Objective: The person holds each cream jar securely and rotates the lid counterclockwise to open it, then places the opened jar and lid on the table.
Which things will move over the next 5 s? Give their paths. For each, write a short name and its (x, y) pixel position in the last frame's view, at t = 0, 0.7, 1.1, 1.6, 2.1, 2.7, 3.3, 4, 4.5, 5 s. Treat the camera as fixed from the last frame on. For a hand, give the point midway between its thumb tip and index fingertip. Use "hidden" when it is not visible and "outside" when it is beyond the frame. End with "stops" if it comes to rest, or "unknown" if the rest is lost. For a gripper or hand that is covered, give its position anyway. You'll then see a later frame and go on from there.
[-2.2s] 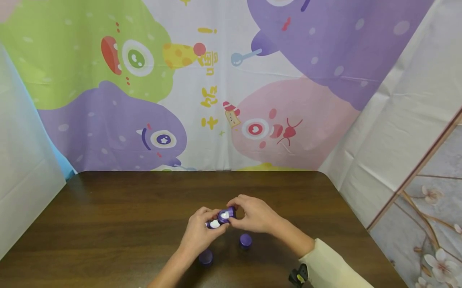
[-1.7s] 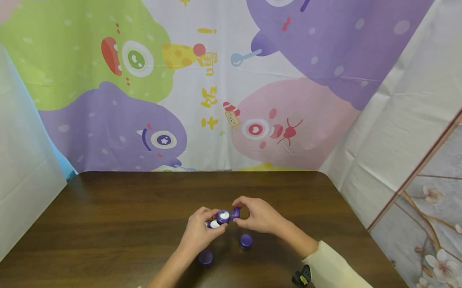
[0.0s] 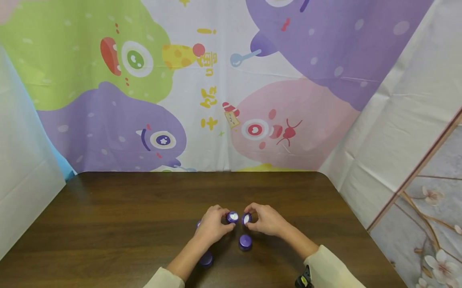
left hand: (230, 216) (230, 220) (230, 220) (231, 220) (231, 220) (233, 223) (237, 240) (240, 241) (240, 242) (239, 238)
right hand: (243, 215) (241, 218) (241, 219) (243, 219) (244, 217) (245, 222) (247, 235) (245, 239) (242, 237) (239, 234)

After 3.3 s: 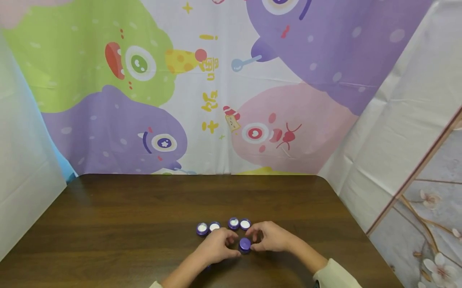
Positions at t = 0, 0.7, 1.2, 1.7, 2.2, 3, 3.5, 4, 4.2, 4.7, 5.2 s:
small purple cream jar: (245, 248) (244, 247) (243, 247) (242, 243) (240, 242) (234, 235) (230, 238) (227, 237) stops
purple jar lid with white liner: (245, 243) (245, 243) (244, 242) (243, 238) (241, 237) (235, 231) (231, 233) (228, 232) stops
left hand: (237, 243) (240, 243) (240, 244) (239, 240) (239, 240) (234, 234) (230, 235) stops
right hand: (246, 238) (244, 241) (242, 240) (239, 237) (236, 236) (231, 228) (229, 230) (225, 230) stops

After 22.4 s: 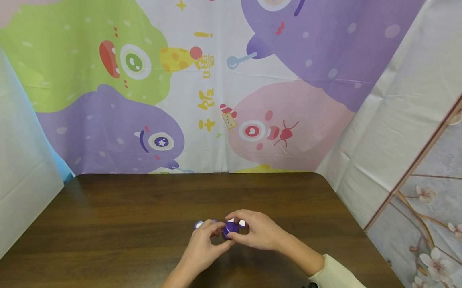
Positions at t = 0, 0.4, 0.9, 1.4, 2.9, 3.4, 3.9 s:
right hand: (226, 224) (225, 223) (227, 223) (227, 225) (227, 226) (230, 230) (237, 227)

